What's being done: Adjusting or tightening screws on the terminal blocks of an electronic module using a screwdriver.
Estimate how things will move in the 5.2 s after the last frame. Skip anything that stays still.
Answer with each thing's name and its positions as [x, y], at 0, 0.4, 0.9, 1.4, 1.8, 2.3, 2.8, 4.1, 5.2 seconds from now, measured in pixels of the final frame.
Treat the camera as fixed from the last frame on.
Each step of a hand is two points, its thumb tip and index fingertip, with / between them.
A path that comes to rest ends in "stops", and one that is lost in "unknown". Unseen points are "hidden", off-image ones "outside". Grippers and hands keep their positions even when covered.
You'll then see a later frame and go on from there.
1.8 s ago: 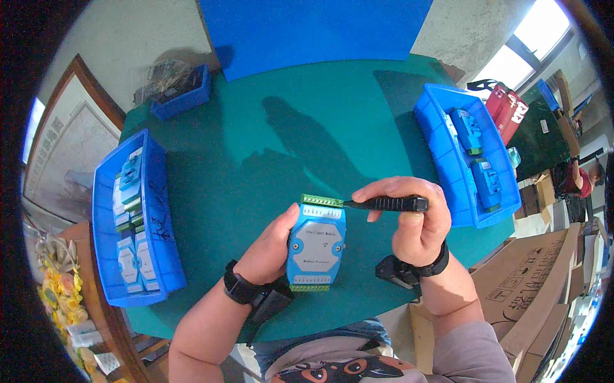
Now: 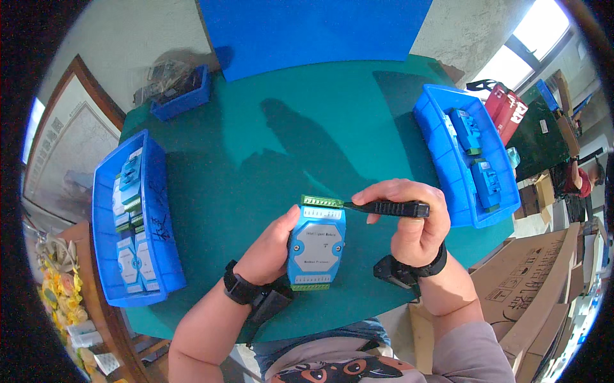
right hand: [406, 220]/[389, 191] [420, 230]/[402, 202] [401, 223]/[383, 201] [403, 212]/[389, 191] [405, 217]/[383, 192] [403, 219]/[387, 188] [405, 219]/[390, 186] [403, 235]/[388, 199] [396, 218]/[381, 192]

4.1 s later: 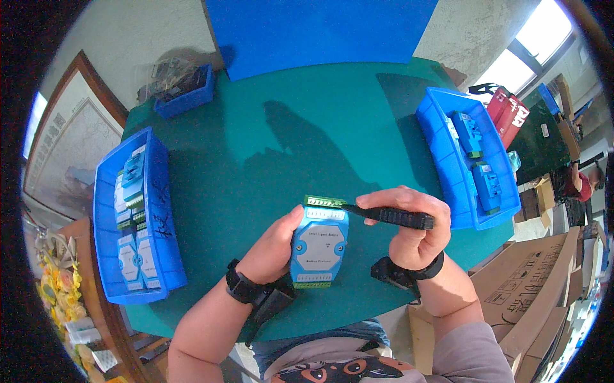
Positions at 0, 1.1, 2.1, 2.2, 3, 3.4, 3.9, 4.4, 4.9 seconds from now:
black screwdriver: [389, 215] [387, 207] [386, 206] [387, 207] [387, 214] [384, 216] [382, 218] [382, 216] [373, 228]
right hand: [406, 235]/[391, 200] [399, 218]/[384, 193] [402, 212]/[386, 190] [404, 213]/[388, 190] [402, 233]/[400, 198] [397, 241]/[397, 198] [380, 241]/[384, 205] [378, 234]/[382, 203] [362, 260]/[371, 217]

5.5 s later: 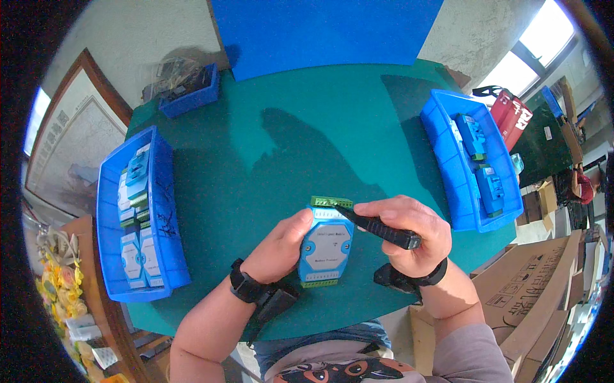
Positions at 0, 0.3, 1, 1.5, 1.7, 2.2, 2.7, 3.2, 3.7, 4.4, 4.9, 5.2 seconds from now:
black screwdriver: [378, 227] [382, 222] [390, 223] [384, 223] [382, 222] [378, 229] [377, 226] [380, 218] [378, 220] [385, 221] [376, 225] [377, 224]
right hand: [365, 254]/[376, 218] [368, 245]/[379, 211] [381, 243]/[399, 213] [374, 244]/[388, 212] [371, 244]/[386, 211] [376, 254]/[380, 217] [366, 251]/[375, 215] [382, 233]/[380, 209] [377, 232]/[378, 211] [393, 244]/[400, 213] [386, 246]/[386, 214] [386, 245]/[384, 212]

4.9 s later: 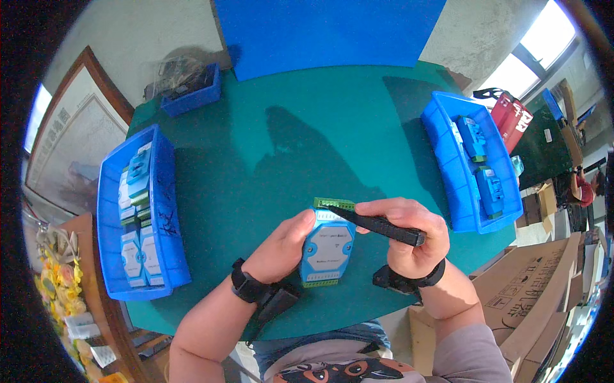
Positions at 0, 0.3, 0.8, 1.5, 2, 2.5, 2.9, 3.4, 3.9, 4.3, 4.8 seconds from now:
black screwdriver: [378, 225] [379, 224] [378, 224] [379, 223] [380, 222] [381, 204] [383, 201] [380, 211] [379, 218] [389, 214] [381, 219]

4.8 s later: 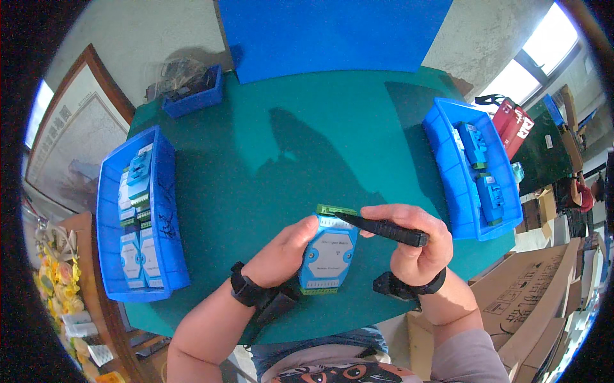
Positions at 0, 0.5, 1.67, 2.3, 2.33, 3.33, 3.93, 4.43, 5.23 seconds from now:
black screwdriver: [382, 228] [384, 222] [407, 203] [398, 209] [398, 210] [391, 218] stops
left hand: [313, 215]/[340, 229] [319, 220]/[342, 218] [295, 198]/[336, 209] [295, 200]/[336, 210] stops
right hand: [403, 253]/[392, 214] [393, 233]/[388, 209] [448, 211]/[430, 181] [433, 221]/[413, 188] [431, 223]/[411, 189] [397, 231]/[390, 206] [404, 221]/[392, 205] [401, 222]/[392, 204] [399, 231]/[391, 208]

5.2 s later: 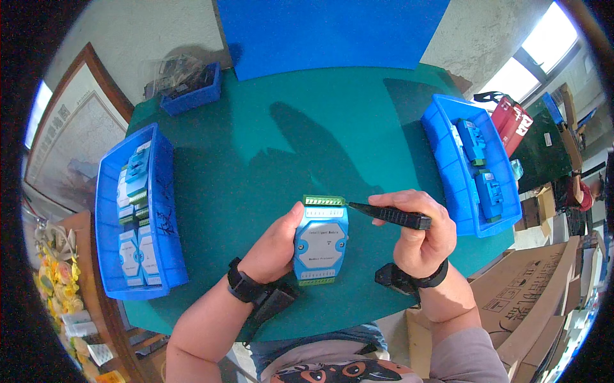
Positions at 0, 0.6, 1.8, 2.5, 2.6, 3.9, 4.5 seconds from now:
black screwdriver: [389, 214] [392, 224] [395, 223] [383, 229] [382, 232] [387, 220] [388, 221]
right hand: [397, 227]/[389, 204] [396, 235]/[396, 211] [409, 239]/[408, 211] [375, 255]/[381, 220] [376, 254]/[380, 220] [398, 240]/[393, 203] [402, 239]/[393, 203]

